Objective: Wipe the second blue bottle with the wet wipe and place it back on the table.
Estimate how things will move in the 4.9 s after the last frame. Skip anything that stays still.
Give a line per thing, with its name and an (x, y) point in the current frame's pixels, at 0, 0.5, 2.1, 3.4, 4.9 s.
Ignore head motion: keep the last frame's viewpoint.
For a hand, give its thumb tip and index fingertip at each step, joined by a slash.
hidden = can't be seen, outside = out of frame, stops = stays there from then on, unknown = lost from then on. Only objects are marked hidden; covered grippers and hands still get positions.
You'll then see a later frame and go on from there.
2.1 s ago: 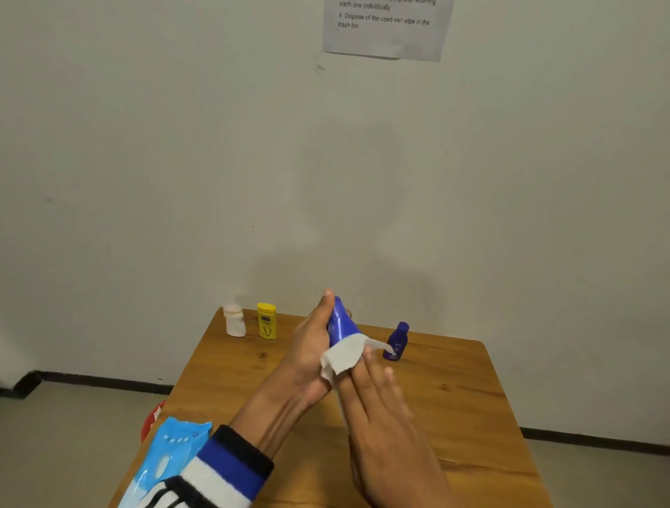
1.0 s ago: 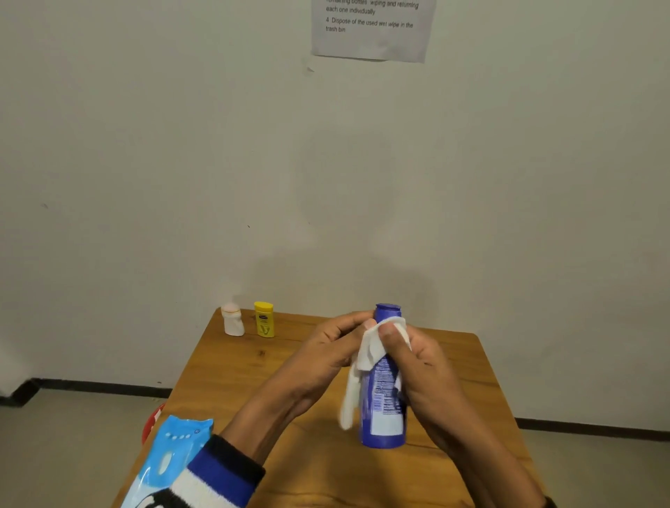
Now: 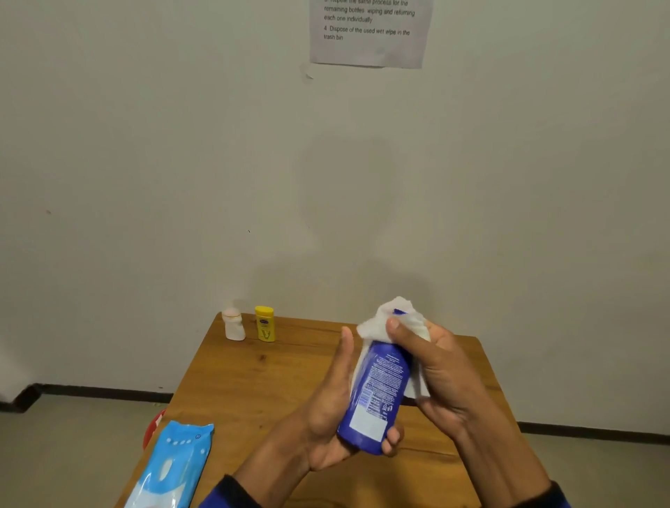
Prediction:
blue lotion bottle: (382, 385) (371, 377) (349, 325) (370, 340) (405, 378)
white wet wipe: (396, 325) (397, 321) (432, 329) (394, 326) (485, 330)
left hand: (352, 329)/(415, 371) (339, 317)/(400, 335) (331, 296)/(371, 295) (370, 313)/(393, 319) (423, 415)/(417, 375)
right hand: (385, 320)/(377, 317) (390, 348)/(375, 310) (399, 344)/(409, 306) (363, 356)/(388, 312) (533, 280)/(513, 303)

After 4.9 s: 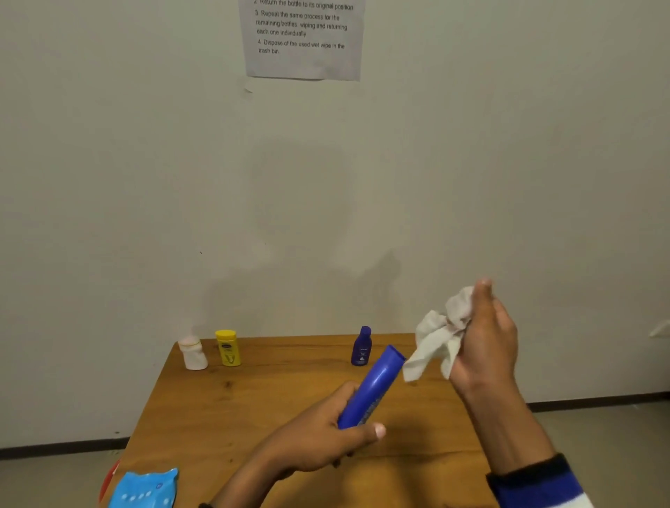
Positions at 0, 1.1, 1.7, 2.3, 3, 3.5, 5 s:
blue lotion bottle: (371, 392) (350, 381) (350, 372) (334, 383) (318, 382) (337, 403) hidden
white wet wipe: (442, 333) (372, 344) (384, 335) (429, 340) (375, 359) (368, 337) (299, 359)
left hand: (391, 429)/(382, 386) (366, 413)/(358, 374) (369, 404)/(353, 373) (328, 354)/(357, 356) (312, 351)/(357, 361) (333, 345)/(367, 354) (310, 336)/(339, 329)
right hand: (480, 280)/(464, 304) (378, 369)/(364, 335) (383, 352)/(365, 322) (441, 324)/(447, 310) (377, 343)/(365, 349) (370, 343)/(360, 319) (300, 396)/(305, 334)

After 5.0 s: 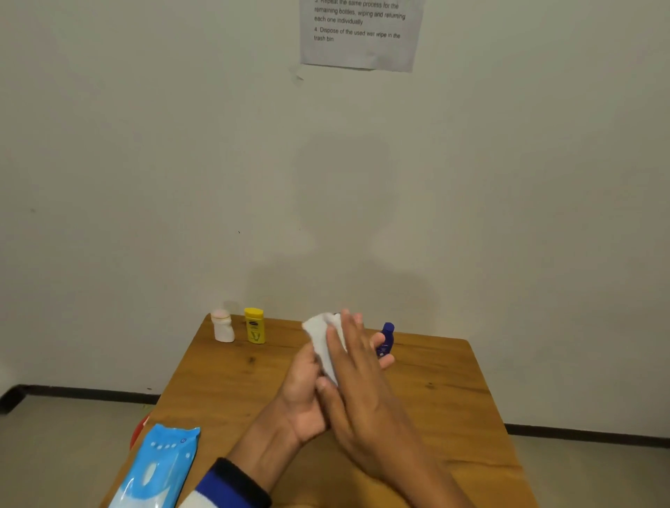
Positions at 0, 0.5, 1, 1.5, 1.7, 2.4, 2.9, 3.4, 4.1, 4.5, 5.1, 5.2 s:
blue lotion bottle: hidden hidden (331, 342) (359, 371) (334, 369) (335, 394) (338, 404) (341, 389) (318, 346) (317, 324) (310, 353) (309, 355)
white wet wipe: (325, 340) (325, 352) (343, 375) (369, 309) (359, 343) (369, 358) (374, 362) (399, 358) (334, 376) (329, 352) (336, 360) (335, 376)
right hand: (321, 375)/(332, 318) (319, 397)/(325, 323) (351, 392)/(342, 352) (368, 314)/(365, 300) (351, 341)/(345, 331) (360, 347)/(354, 327) (364, 352)/(358, 340) (404, 338)/(410, 323) (309, 403)/(331, 347) (308, 397)/(318, 343) (295, 398)/(330, 341) (296, 412)/(323, 361)

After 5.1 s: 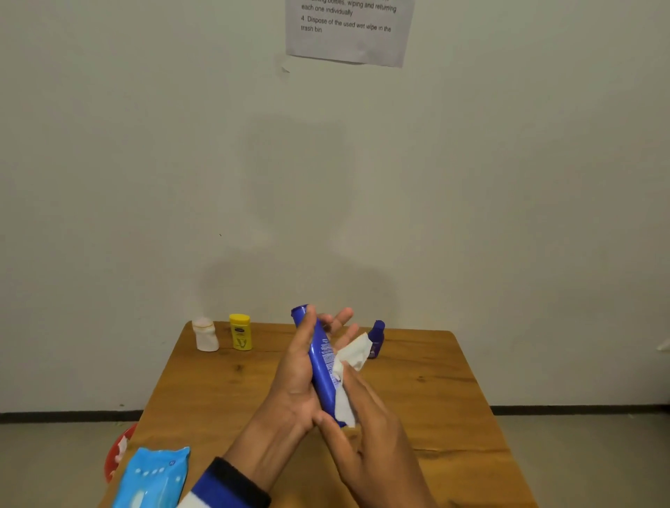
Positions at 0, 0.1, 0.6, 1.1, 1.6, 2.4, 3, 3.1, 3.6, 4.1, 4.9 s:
blue lotion bottle: (322, 367) (318, 368) (346, 365) (334, 356) (437, 404) (500, 389) (480, 364) (462, 355) (482, 379) (458, 333) (429, 344)
white wet wipe: (349, 372) (350, 389) (393, 397) (369, 389) (456, 401) (513, 367) (506, 311) (527, 311) (503, 371) (494, 342) (532, 396)
left hand: (314, 306)/(342, 322) (310, 308)/(330, 327) (329, 335)/(340, 329) (336, 358)/(352, 348) (426, 356)/(431, 354) (501, 354)/(474, 339) (499, 373)/(484, 388) (478, 362)/(472, 376) (478, 362)/(467, 336) (461, 335)/(461, 320) (430, 341)/(429, 330)
right hand: (311, 417)/(340, 351) (312, 432)/(335, 374) (381, 401)/(388, 380) (318, 430)/(339, 360) (435, 420)/(419, 368) (502, 371)/(491, 348) (512, 313)/(503, 305) (531, 304)/(529, 300) (479, 384)/(481, 363) (486, 339)/(493, 329) (539, 391)/(540, 389)

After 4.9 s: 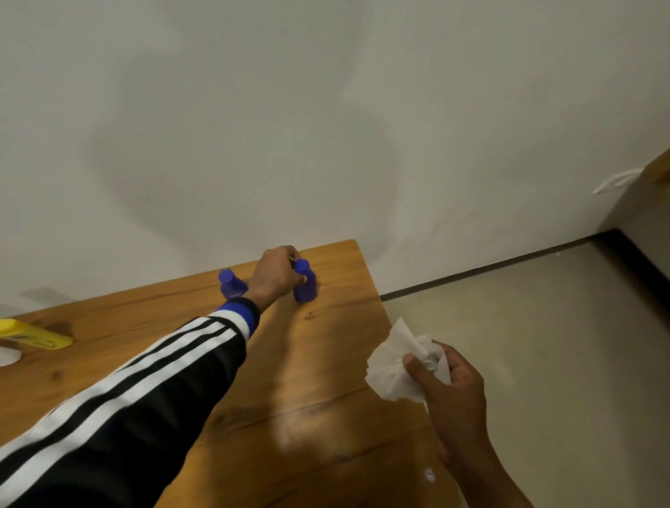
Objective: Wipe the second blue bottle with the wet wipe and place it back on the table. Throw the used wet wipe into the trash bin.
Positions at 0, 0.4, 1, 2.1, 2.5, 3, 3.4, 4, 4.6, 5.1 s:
white wet wipe: (403, 362) (369, 337) (362, 330) (267, 428) outside outside hidden outside outside outside
left hand: (301, 280)/(299, 265) (295, 281)/(293, 267) (297, 280)/(292, 260) (225, 443)/(234, 408) outside unknown
right hand: (409, 358)/(418, 344) (376, 335)/(385, 319) (368, 327)/(372, 309) (303, 373)/(297, 380) outside outside outside outside outside outside

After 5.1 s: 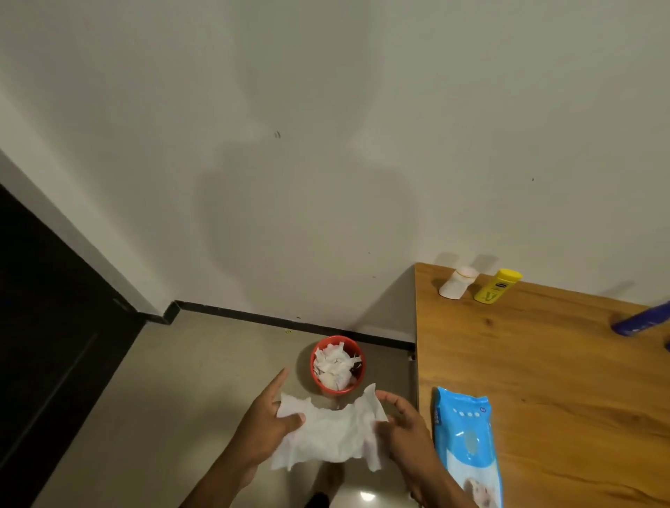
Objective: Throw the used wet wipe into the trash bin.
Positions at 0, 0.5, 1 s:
white wet wipe: (330, 432) (331, 377) (336, 357)
left hand: (301, 419)/(291, 372) (309, 368)/(314, 349) (318, 357)/(318, 340)
right hand: (378, 429)/(371, 400) (358, 385)/(356, 369) (352, 367)/(358, 355)

